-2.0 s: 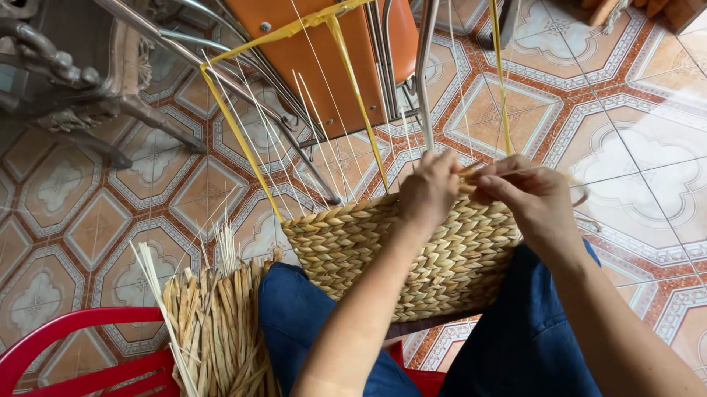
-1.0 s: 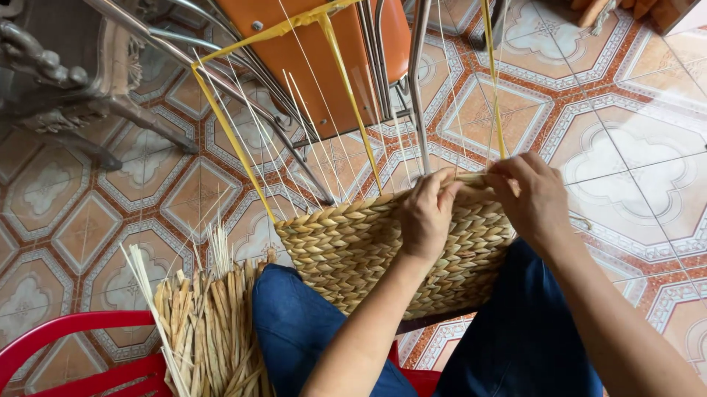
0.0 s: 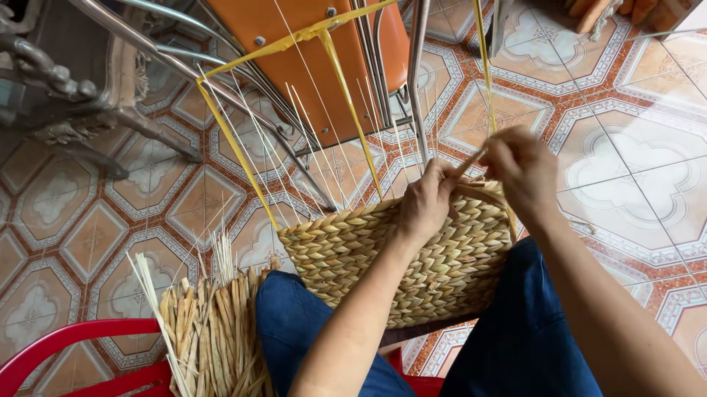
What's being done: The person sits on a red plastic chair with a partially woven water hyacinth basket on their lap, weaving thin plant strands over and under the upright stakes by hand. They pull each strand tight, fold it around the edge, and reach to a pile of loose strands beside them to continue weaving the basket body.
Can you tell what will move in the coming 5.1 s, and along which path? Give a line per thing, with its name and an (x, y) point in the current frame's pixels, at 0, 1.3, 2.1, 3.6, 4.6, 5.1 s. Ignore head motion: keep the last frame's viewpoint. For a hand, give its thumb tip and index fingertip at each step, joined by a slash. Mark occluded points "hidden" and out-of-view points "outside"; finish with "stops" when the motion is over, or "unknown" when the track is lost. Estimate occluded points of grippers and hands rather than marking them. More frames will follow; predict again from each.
long water hyacinth strand: hidden (555, 165) (552, 162) (516, 172) (503, 181) (516, 154)
short water hyacinth strand: hidden (483, 186) (510, 195) (494, 191) (567, 218) (495, 179)
left hand: (455, 177)/(451, 174) (466, 171)/(460, 163) (469, 170)/(470, 166) (482, 160)/(474, 158) (483, 165)/(475, 160) (489, 159)/(475, 150)
right hand: (493, 147)/(489, 148) (489, 193)/(491, 180) (509, 136)/(505, 139) (509, 199)/(512, 191) (511, 151)/(506, 138) (519, 144)/(508, 144)

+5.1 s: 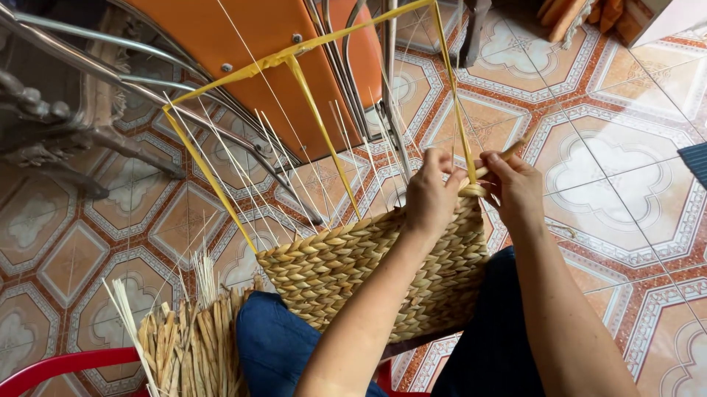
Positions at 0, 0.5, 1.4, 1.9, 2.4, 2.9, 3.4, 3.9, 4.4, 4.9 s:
long water hyacinth strand: (492, 165) (532, 186) (470, 171) (441, 140) (419, 206) (405, 317) (412, 315) (390, 299) (407, 285) (407, 285)
short water hyacinth strand: (473, 191) hidden hidden (506, 233) (495, 223) (443, 162) (462, 149) (434, 190) hidden hidden
left hand: (465, 171)/(451, 163) (483, 182)/(480, 175) (462, 164)/(446, 152) (469, 190)/(452, 184) (404, 246)/(414, 259) (414, 276)/(422, 283) (462, 191)/(457, 186) (421, 198)/(417, 197) (254, 289)/(252, 276) (279, 269)/(278, 263)
right hand: (494, 156)/(484, 156) (495, 188)/(493, 175) (473, 177)/(466, 166) (471, 187)/(461, 181) (475, 195)/(470, 170) (461, 177)/(463, 168) (463, 173)/(463, 167) (460, 171)/(464, 171) (484, 171)/(479, 156) (476, 180)/(462, 187)

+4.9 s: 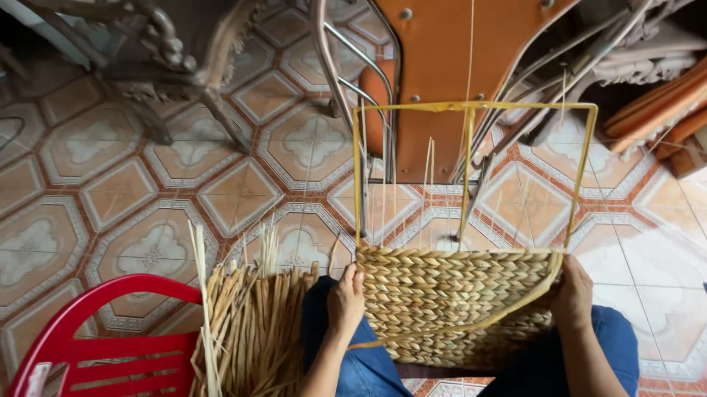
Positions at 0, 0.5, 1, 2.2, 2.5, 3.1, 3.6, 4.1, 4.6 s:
long water hyacinth strand: (477, 325) (477, 325) (477, 325) (449, 210) (466, 205) (394, 243) (408, 267) hidden hidden
left hand: (360, 272)/(357, 266) (364, 269)/(361, 266) (361, 262)/(353, 250) (544, 266)/(538, 261) (553, 240)/(548, 236) (520, 255)/(511, 233) (528, 274)/(518, 256) (546, 259)/(533, 247) (554, 263)/(550, 255)
right hand: (570, 256)/(552, 256) (570, 264)/(555, 260) (576, 264)/(561, 260) (543, 256)/(545, 248) (554, 250)/(552, 243) (547, 252)/(543, 246) (556, 244)/(558, 236) (539, 248)/(541, 243) (540, 244)/(537, 243)

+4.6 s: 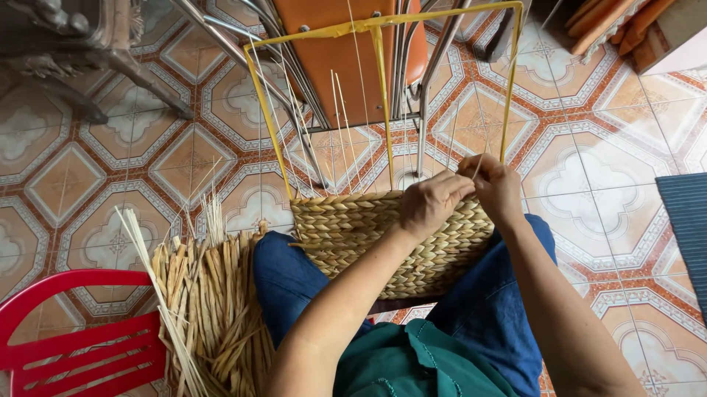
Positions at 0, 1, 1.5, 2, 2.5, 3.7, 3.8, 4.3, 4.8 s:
woven basket panel on yellow frame: (393, 238) (394, 235) (393, 236) (407, 240) (412, 236) (401, 239) stops
long water hyacinth strand: hidden (434, 218) (434, 218) (434, 218) (434, 218) (357, 211) stops
water hyacinth strand: hidden hidden hidden hidden hidden (463, 180) (469, 177) (388, 193) (387, 196)
left hand: (471, 187)/(469, 180) (425, 192)/(417, 193) (418, 188)/(415, 189) (303, 217)/(299, 209) (231, 254)/(225, 257) (471, 185)/(471, 178) (469, 179)/(465, 174) (468, 174)/(460, 179) (443, 195)/(449, 179)
right hand: (466, 170)/(464, 169) (550, 69)/(546, 77) (484, 182)/(477, 161) (476, 175)/(476, 168) (490, 205)/(488, 205) (483, 180)/(488, 177) (483, 185)/(489, 181) (478, 194)/(481, 189) (471, 164)/(475, 161)

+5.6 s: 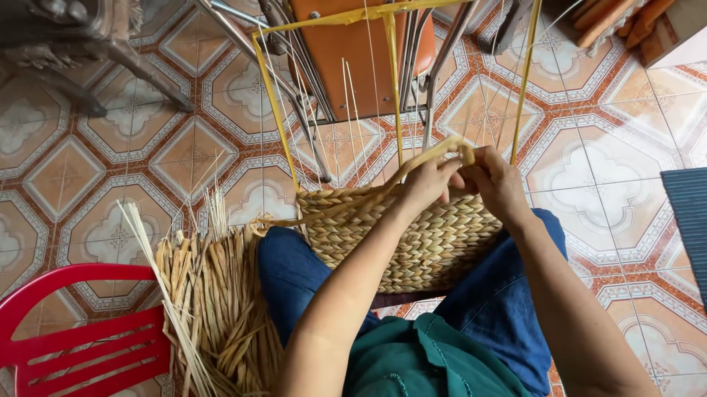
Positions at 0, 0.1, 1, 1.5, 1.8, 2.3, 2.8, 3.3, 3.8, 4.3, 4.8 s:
long water hyacinth strand: (353, 205) (353, 204) (354, 215) (345, 205) (371, 165) (374, 169) (327, 139) (347, 230) (354, 192) (396, 181) (344, 201)
water hyacinth strand: (425, 157) (436, 163) (340, 221) (323, 235) (365, 173) (357, 193) (339, 201) (423, 183) (430, 188) (406, 166) (460, 134)
left hand: (462, 161)/(465, 144) (463, 148)/(458, 145) (446, 199)/(430, 176) (435, 181)/(438, 172) (441, 191)/(439, 175) (451, 169)/(449, 163) (396, 169)/(422, 171) (421, 185)/(412, 183) (433, 209)/(430, 181) (395, 165)/(388, 160) (433, 164)/(430, 165)
right hand: (468, 167)/(469, 162) (469, 165)/(469, 163) (464, 163)/(468, 164) (445, 181)/(447, 169) (450, 171)/(456, 164) (457, 167)/(459, 163) (444, 165)/(444, 161) (439, 177)/(439, 174) (456, 161)/(457, 152) (430, 175)/(430, 168) (443, 168)/(441, 165)

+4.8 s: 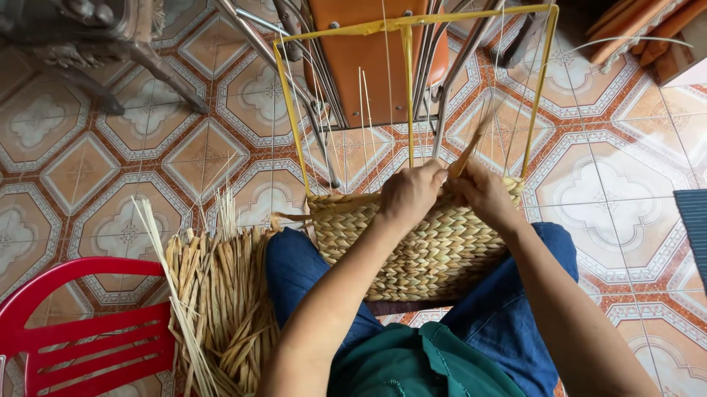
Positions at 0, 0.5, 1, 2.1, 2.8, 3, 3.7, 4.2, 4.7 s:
long water hyacinth strand: (353, 205) (406, 210) (343, 216) (327, 203) (338, 210) (389, 209) (337, 199) (341, 201) (383, 206)
water hyacinth strand: (473, 143) (412, 190) (348, 208) (332, 180) (326, 190) (383, 197) (399, 104) (429, 131) (349, 191)
left hand: (444, 172)/(442, 173) (395, 189)/(388, 191) (416, 196)/(416, 177) (410, 198)/(406, 175) (405, 204)/(402, 191) (390, 221)/(383, 213) (413, 174)/(415, 167) (420, 156)/(406, 142) (345, 181)/(359, 187)
right hand: (454, 176)/(452, 173) (441, 182)/(441, 177) (446, 181)/(444, 170) (430, 183)/(424, 179) (439, 181)/(439, 172) (419, 204)/(414, 184) (426, 177)/(432, 168) (422, 170)/(424, 163) (444, 168)/(439, 164)

